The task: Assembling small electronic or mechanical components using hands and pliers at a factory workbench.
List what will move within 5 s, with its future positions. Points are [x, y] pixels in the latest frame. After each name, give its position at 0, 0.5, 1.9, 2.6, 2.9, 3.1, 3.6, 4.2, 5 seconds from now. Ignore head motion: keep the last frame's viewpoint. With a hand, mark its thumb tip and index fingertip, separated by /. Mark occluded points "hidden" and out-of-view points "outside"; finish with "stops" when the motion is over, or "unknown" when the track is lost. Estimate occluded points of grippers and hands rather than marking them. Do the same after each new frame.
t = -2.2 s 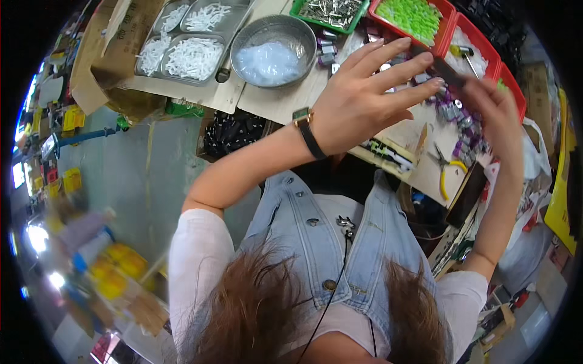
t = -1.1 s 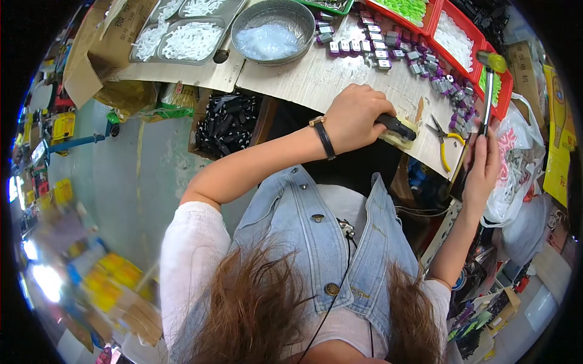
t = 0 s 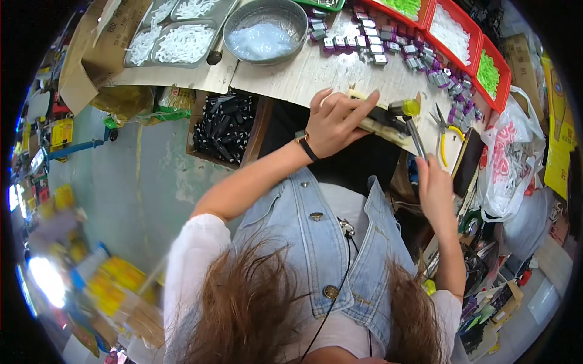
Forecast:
small mallet with black handle: [419, 148] [462, 102] [468, 62] stops
yellow-handled pliers: [445, 128] [445, 128] [486, 136] [411, 89] [384, 106] [390, 100] [333, 99] [315, 93] [442, 128]
black plastic housing with gears: [383, 121] [391, 127] hidden [320, 74] [308, 79] [278, 107] [265, 113] hidden hidden
black plastic cover: [383, 116] [395, 123] hidden [327, 69] [317, 74] [293, 99] [281, 107] hidden hidden
left hand: [364, 132]/[372, 95] [375, 136]/[391, 115] [363, 77]/[359, 92] [266, 30]/[301, 26] [257, 39]/[289, 31] [264, 45]/[295, 39] [295, 102]/[291, 92] [206, 130]/[213, 127] outside
right hand: [420, 159]/[425, 167] [461, 132]/[458, 130] [491, 132]/[481, 123] [398, 101]/[389, 91] [356, 117]/[359, 109] [369, 100]/[368, 89] [346, 104]/[341, 91] [319, 97]/[321, 86] [485, 98]/[486, 92]

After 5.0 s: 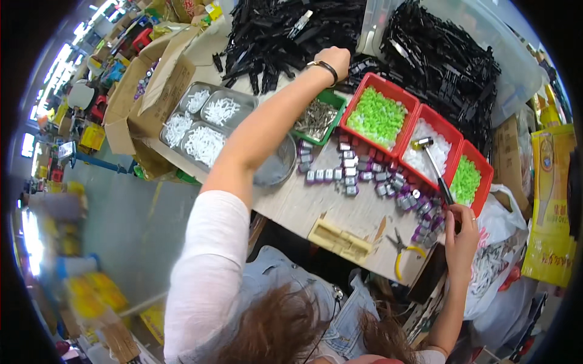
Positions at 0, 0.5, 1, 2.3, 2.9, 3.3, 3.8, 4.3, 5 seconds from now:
black plastic housing shell: hidden hidden [401, 130] [341, 249] [348, 244] [339, 239] stops
small purple and silver motor: hidden hidden hidden hidden hidden [379, 212] [324, 228] stops
left hand: [342, 65]/[342, 65] [345, 70]/[346, 65] [400, 134]/[400, 122] [317, 234]/[335, 237] [324, 250]/[341, 238] [311, 121]/[310, 118] [324, 118]/[320, 112] [318, 115]/[317, 108] [333, 215]/[335, 212]
right hand: [452, 216]/[454, 210] [441, 207]/[441, 203] [398, 144]/[399, 125] [290, 294]/[294, 280] [384, 186]/[387, 181] [382, 213]/[383, 206] [332, 235]/[330, 227] [390, 125]/[389, 116] [362, 206]/[362, 195]

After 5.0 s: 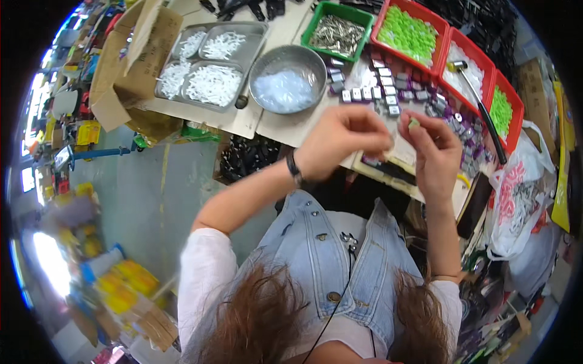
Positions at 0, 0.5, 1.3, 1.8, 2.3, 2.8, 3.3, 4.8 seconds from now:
small green gear: [414, 124] [394, 171] [384, 167] stops
small white gear: hidden hidden hidden hidden hidden [399, 164] [387, 179] [382, 167]
small metal pins: [390, 144] [388, 176] hidden hidden hidden [395, 167] [384, 179] hidden
left hand: [386, 136]/[386, 133] [384, 181]/[384, 176] [376, 182]/[379, 176] [373, 186]/[380, 180] [361, 171]/[363, 165] [391, 175]/[393, 171] [379, 185]/[380, 180] [372, 188]/[379, 183]
right hand: [413, 126]/[411, 113] [396, 175]/[397, 163] [392, 170]/[394, 163] [417, 149]/[417, 142] [451, 74]/[451, 68] [403, 164]/[404, 160] [391, 187]/[392, 175] [500, 135]/[501, 130]

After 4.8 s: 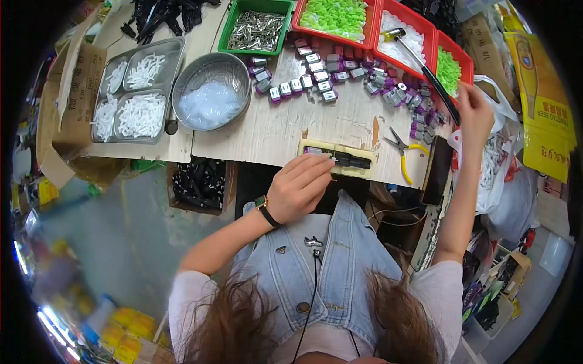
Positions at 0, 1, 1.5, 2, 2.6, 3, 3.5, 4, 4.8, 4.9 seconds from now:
small green gear: hidden [383, 166] [361, 182] [345, 172] [340, 156] [338, 156] [343, 156] [337, 158] [333, 154] [333, 154]
small metal pins: hidden [380, 171] [357, 180] hidden hidden hidden hidden hidden hidden hidden
left hand: [325, 181]/[331, 174] [378, 178]/[377, 178] [360, 189]/[360, 191] [341, 185]/[335, 176] [338, 164]/[337, 147] [332, 165]/[328, 151] [337, 167]/[335, 156] [333, 169]/[334, 152] [332, 166]/[333, 159] [331, 166]/[333, 159]
right hand: [455, 99]/[455, 95] [383, 174]/[389, 162] [366, 185]/[369, 176] [353, 177]/[354, 170] [352, 161]/[352, 151] [346, 161]/[350, 156] [352, 160]/[354, 154] [348, 164]/[350, 151] [345, 165]/[344, 149] [344, 165]/[344, 150]

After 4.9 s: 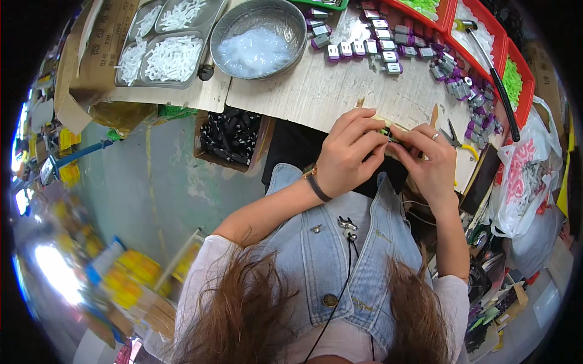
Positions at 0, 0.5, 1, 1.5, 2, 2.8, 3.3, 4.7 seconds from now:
thin white plastic lever: hidden hidden hidden hidden [212, 27] [289, 70] [372, 123] [403, 135]
metal shaft with white plastic end: hidden hidden hidden hidden hidden [407, 113] [413, 153] [422, 146]
left hand: [380, 145]/[384, 138] [365, 141]/[374, 126] [202, 7]/outside [182, 3]/outside [209, 22]/[215, 10] [270, 65]/[285, 52] [355, 119]/[361, 104] [397, 132]/[391, 123]
right hand: [394, 146]/[396, 131] [392, 141]/[398, 134] [426, 143]/[434, 126] [523, 171]/[525, 170] [539, 178]/[538, 178] [412, 126]/[414, 106] [415, 158]/[420, 144] [416, 163]/[425, 149]

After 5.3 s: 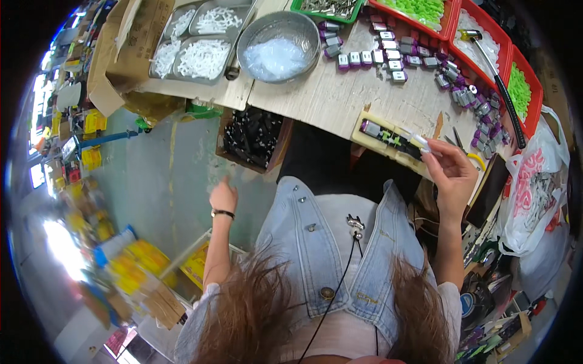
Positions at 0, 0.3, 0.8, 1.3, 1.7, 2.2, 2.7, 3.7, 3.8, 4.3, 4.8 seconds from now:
small mallet with black handle: [497, 77] [497, 77] [497, 77] [497, 77] [497, 77] [497, 77] [497, 77] [497, 77] [497, 77] [521, 158] [436, 197]
black plastic cover: hidden hidden hidden hidden hidden hidden hidden [398, 140] [401, 142] [409, 149] [404, 145]
metal shaft with white plastic end: [420, 142] [420, 151] [418, 156] [414, 148] [415, 150] [415, 151] [418, 153] hidden hidden hidden hidden
left hand: [231, 186]/[224, 168] [338, 147]/[356, 137] [393, 156]/[406, 146] [392, 143]/[403, 128] [387, 150]/[405, 140] [387, 158]/[406, 144] [398, 156]/[422, 129] [370, 152]/[376, 109] [381, 167]/[399, 123] [394, 145]/[407, 132] [387, 136]/[408, 127]
right hand: [427, 156]/[432, 143] [429, 161]/[429, 149] [423, 177]/[429, 163] [424, 167]/[426, 155] [422, 166]/[428, 153] [422, 167]/[427, 159] [492, 18]/[479, 4] [396, 148]/[408, 129] [431, 125]/[451, 102] [504, 166]/[504, 154] [435, 209]/[440, 210]

